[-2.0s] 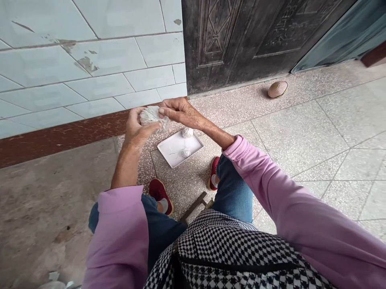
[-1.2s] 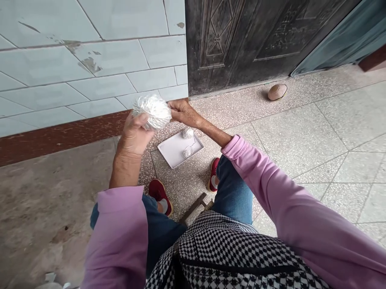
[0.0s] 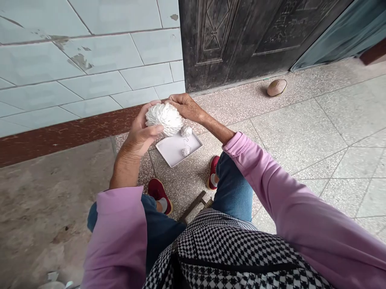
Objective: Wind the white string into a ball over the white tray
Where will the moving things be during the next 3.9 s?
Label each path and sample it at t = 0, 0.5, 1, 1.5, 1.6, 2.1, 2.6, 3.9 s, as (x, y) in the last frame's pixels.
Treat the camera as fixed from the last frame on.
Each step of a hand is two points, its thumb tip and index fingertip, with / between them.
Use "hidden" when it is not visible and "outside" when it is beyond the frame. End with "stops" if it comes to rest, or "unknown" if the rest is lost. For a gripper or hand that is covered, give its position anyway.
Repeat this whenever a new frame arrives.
large white string ball: (164, 119) (145, 110) (131, 107) (155, 119) (158, 120) (164, 125) (133, 105) hidden
left hand: (168, 126)/(161, 107) (144, 110)/(135, 101) (137, 106)/(123, 102) (162, 118)/(150, 106) (165, 120)/(154, 108) (158, 132)/(162, 111) (130, 112)/(123, 99) unknown
right hand: (155, 98)/(171, 109) (152, 114)/(168, 119) (153, 124)/(159, 132) (141, 111)/(167, 112) (144, 109)/(168, 110) (146, 100)/(168, 107) (148, 115)/(161, 123) (146, 96)/(166, 109)

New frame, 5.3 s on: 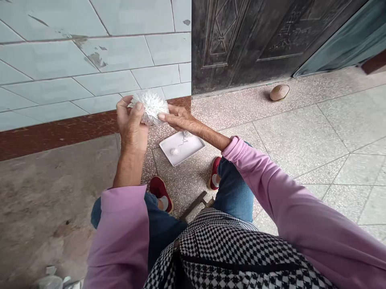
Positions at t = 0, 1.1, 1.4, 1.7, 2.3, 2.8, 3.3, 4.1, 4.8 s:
large white string ball: (150, 107) (149, 112) (168, 122) (172, 124) (141, 109) (156, 116) (169, 123) (143, 108) (165, 120)
left hand: (140, 105)/(132, 100) (159, 109)/(144, 106) (173, 116)/(167, 113) (175, 125)/(170, 113) (140, 100)/(134, 104) (164, 112)/(150, 108) (171, 119)/(168, 114) (120, 96)/(137, 98) (167, 111)/(165, 110)

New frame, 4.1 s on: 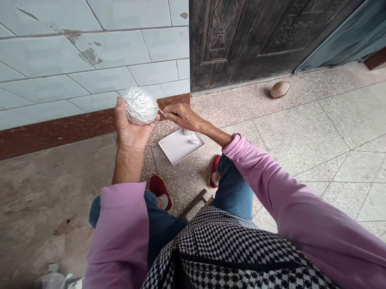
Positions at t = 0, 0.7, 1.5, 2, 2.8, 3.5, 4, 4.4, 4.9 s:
large white string ball: (140, 106) (163, 119) (163, 119) (150, 108) (155, 117) (147, 112) (167, 120) (156, 109) (142, 105)
left hand: (115, 94)/(134, 96) (164, 109)/(163, 108) (152, 112)/(164, 103) (132, 97)/(147, 99) (138, 103)/(156, 109) (161, 112)/(139, 103) (164, 118)/(165, 107) (149, 111)/(153, 98) (148, 108)/(127, 98)
right hand: (159, 115)/(168, 122) (150, 103)/(170, 110) (151, 96)/(170, 107) (163, 117)/(158, 113) (157, 118)/(164, 119) (148, 113)/(163, 122) (160, 93)/(173, 102) (157, 92)/(172, 107) (151, 116)/(161, 125)

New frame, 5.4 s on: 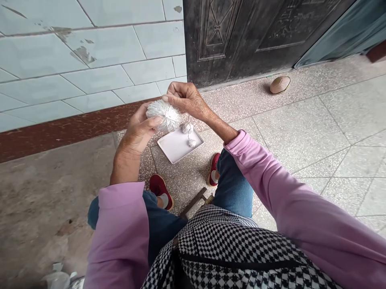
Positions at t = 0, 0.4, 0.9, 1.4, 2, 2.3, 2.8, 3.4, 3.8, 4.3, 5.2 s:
large white string ball: (163, 116) (166, 119) (161, 115) (151, 110) (140, 109) (158, 114) (164, 123) (156, 113) (136, 105) (155, 114) (144, 105)
left hand: (161, 119)/(156, 105) (166, 115)/(162, 106) (156, 114)/(157, 99) (143, 102)/(147, 104) (140, 102)/(132, 102) (156, 109)/(153, 108) (168, 116)/(164, 112) (139, 109)/(153, 101) (126, 101)/(129, 104) (160, 113)/(151, 104) (125, 101)/(139, 99)
right hand: (150, 89)/(172, 101) (147, 90)/(172, 103) (153, 92)/(170, 103) (164, 110)/(169, 114) (147, 122)/(159, 129) (150, 97)/(170, 108) (146, 107)/(172, 109) (154, 96)/(171, 106) (152, 117)/(162, 124) (145, 108)/(167, 114) (146, 108)/(168, 114)

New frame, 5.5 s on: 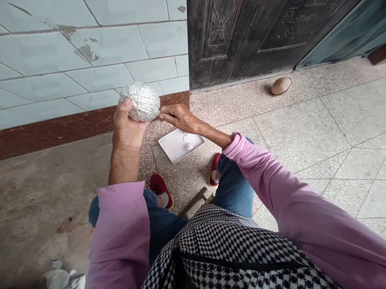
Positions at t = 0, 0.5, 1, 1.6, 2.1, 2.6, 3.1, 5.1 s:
large white string ball: (141, 102) (157, 113) (166, 118) (156, 109) (144, 106) (145, 109) (164, 118) (137, 105)
left hand: (133, 99)/(134, 97) (162, 110)/(149, 103) (169, 118)/(162, 107) (140, 106)/(153, 99) (125, 97)/(136, 96) (152, 103)/(137, 102) (165, 111)/(162, 108) (134, 102)/(124, 99)
right hand: (155, 117)/(166, 122) (149, 97)/(170, 109) (149, 99)/(172, 105) (163, 98)/(170, 106) (161, 118)/(167, 124) (148, 111)/(162, 120) (148, 97)/(170, 105) unknown

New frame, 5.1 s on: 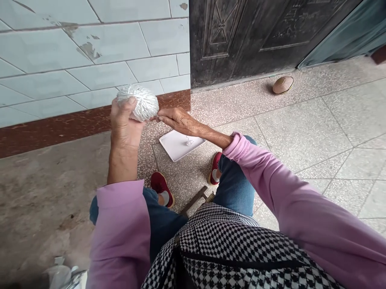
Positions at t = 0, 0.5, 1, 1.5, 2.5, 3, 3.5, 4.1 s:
large white string ball: (139, 103) (161, 115) (167, 117) (145, 102) (148, 105) (146, 102) (149, 108) (163, 114)
left hand: (136, 100)/(126, 97) (166, 111)/(156, 103) (171, 120)/(166, 105) (130, 97)/(146, 93) (139, 104)/(147, 97) (139, 103)/(143, 101) (163, 116)/(143, 98) (169, 119)/(160, 104)

